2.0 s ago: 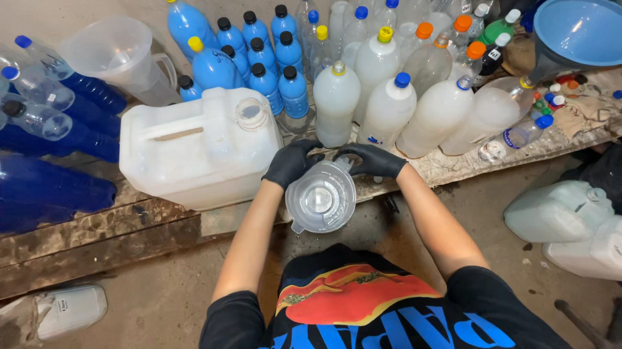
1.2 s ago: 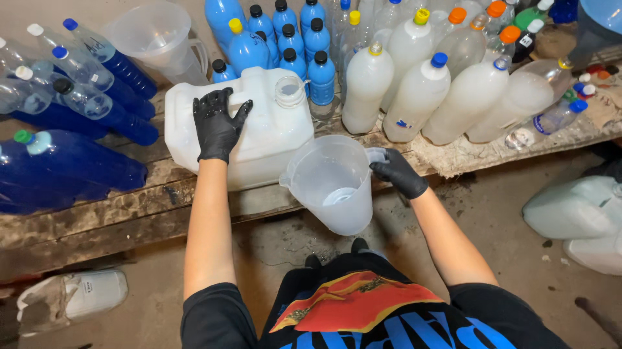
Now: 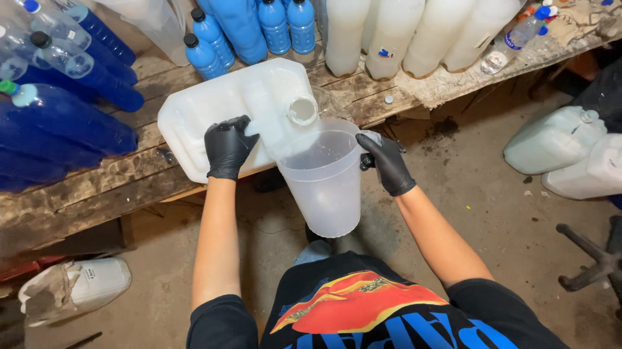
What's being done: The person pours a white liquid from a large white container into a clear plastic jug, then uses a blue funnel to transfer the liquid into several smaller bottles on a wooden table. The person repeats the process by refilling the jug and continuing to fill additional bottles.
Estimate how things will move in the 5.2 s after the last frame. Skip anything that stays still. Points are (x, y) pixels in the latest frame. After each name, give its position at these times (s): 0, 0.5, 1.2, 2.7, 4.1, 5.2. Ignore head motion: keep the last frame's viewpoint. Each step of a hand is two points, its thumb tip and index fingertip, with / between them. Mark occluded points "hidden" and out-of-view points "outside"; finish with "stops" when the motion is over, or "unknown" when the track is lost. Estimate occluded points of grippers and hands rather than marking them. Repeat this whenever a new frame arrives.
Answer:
large white jerrycan: (238, 116) (256, 144) (260, 152) (262, 157) (263, 161) (258, 157)
clear plastic jug: (324, 176) (336, 220) (339, 232) (339, 235) (343, 233) (338, 227)
left hand: (258, 128)/(249, 124) (281, 186)/(278, 181) (289, 207)/(287, 201) (298, 217)/(294, 212) (294, 218)/(298, 218) (294, 215)/(292, 218)
right hand: (358, 134)/(357, 141) (365, 185)/(363, 188) (368, 205)/(368, 210) (362, 213)/(362, 209) (365, 224)/(367, 224) (359, 220)/(359, 216)

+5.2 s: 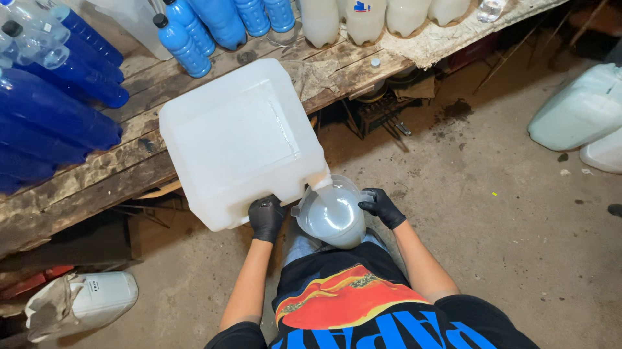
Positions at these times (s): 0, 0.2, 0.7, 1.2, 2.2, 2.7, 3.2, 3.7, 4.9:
large white jerrycan: (242, 143) (242, 143) (240, 142) (230, 131) (204, 64) (197, 53) (210, 73) stops
clear plastic jug: (332, 212) (331, 212) (328, 209) (311, 189) (251, 80) (241, 52) (282, 48) (424, 15) outside
left hand: (281, 200)/(279, 204) (279, 199)/(279, 203) (276, 196)/(272, 195) (250, 171)/(247, 167) (188, 35)/(175, 18) (182, 27)/outside (242, 69)/(245, 61) (377, 48)/(380, 49) outside
right hand: (355, 202)/(356, 198) (354, 203)/(356, 198) (349, 203)/(354, 192) (339, 181)/(348, 180) (297, 81)/(305, 81) (288, 49)/(297, 48) (333, 35)/(338, 36) outside outside

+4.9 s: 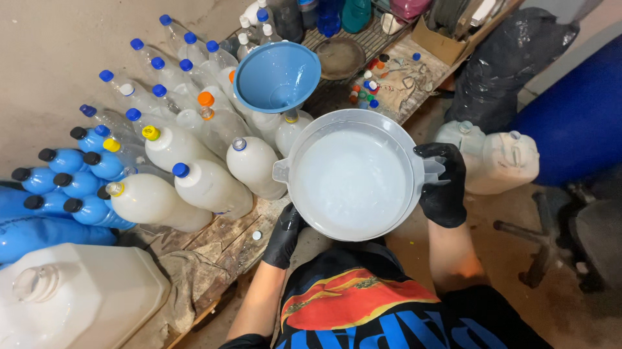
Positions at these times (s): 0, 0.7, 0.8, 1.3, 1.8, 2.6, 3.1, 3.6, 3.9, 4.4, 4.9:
clear plastic jug: (355, 175) (404, 86) (404, 69) (384, 48) (378, 43) (382, 31) (382, 21) (380, 19) (383, 16) (382, 17) (380, 9)
left hand: (308, 195)/(309, 196) (356, 153)/(362, 152) (339, 151)/(337, 144) (299, 114)/(254, 93) (299, 108)/(275, 104) (299, 113)/(276, 104) (298, 112)/(276, 108) (297, 112)/(274, 110) stops
right hand: (412, 190)/(424, 147) (483, 74)/(493, 40) (485, 57)/(480, 32) (442, 26)/(449, 1) (425, 16)/outside (415, 2)/outside outside outside outside outside outside

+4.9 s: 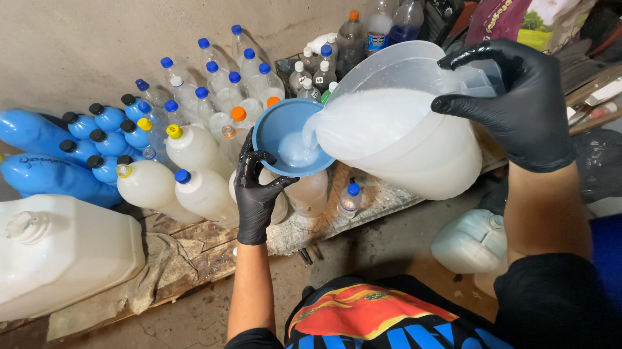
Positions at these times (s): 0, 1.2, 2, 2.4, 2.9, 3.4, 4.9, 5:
left hand: (294, 173)/(271, 165) (295, 175)/(272, 167) (291, 171)/(267, 162) (292, 170)/(266, 164) (292, 171)/(266, 163) (292, 170)/(268, 161) (293, 171)/(269, 157) (293, 170)/(266, 149)
right hand: (429, 104)/(449, 64) (447, 101)/(474, 65) (448, 113)/(479, 77) (444, 113)/(472, 78) (437, 115)/(465, 75) (435, 107)/(456, 63) (428, 104)/(439, 56) (428, 104)/(440, 55)

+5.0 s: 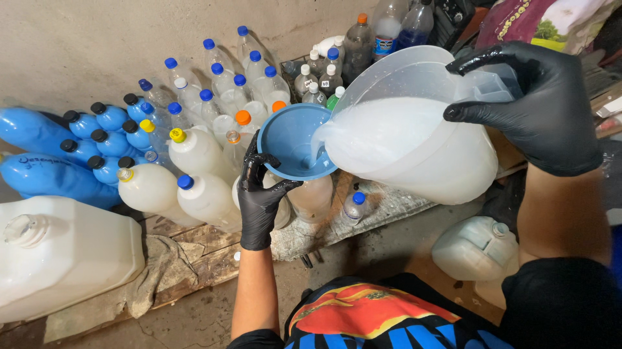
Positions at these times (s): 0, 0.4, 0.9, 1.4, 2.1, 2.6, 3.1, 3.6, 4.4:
clear plastic jug: (410, 124) (410, 122) (410, 123) (408, 123) (406, 123) (410, 124) (411, 124) (402, 127) (417, 144)
left hand: (299, 178)/(272, 156) (299, 179)/(263, 144) (299, 177)/(275, 167) (297, 178)/(272, 157) (294, 178)/(269, 163) (297, 181)/(271, 155) (299, 181)/(273, 160) (295, 180)/(269, 156) (301, 177)/(276, 157)
right hand: (444, 117)/(459, 67) (443, 115)/(456, 66) (443, 116)/(456, 67) (443, 114)/(457, 65) (452, 114)/(473, 69) (443, 118)/(458, 67) (443, 119)/(454, 66) (450, 114)/(472, 70) (461, 151)/(479, 127)

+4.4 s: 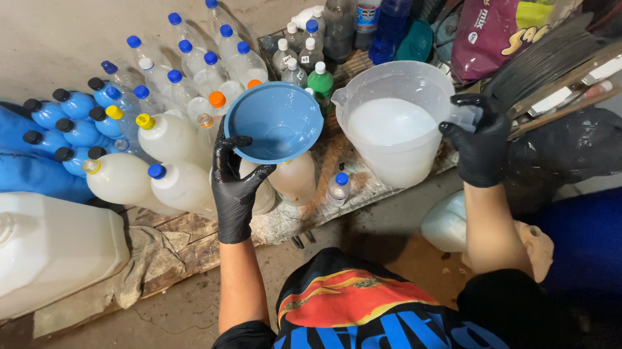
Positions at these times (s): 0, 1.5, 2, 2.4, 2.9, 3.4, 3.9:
clear plastic jug: (397, 122) (380, 148) (388, 151) stops
left hand: (273, 163)/(244, 144) (284, 164)/(248, 150) (285, 162)/(243, 142) (285, 172)/(250, 149) (255, 190)/(222, 167) (222, 215)/(207, 198) (207, 234)/(198, 220)
right hand: (441, 128)/(458, 102) (406, 155)/(418, 136) (417, 159)/(442, 144) (314, 154)/(310, 117) (304, 160)/(287, 129) (254, 224)/(241, 209) (221, 228)/(210, 214)

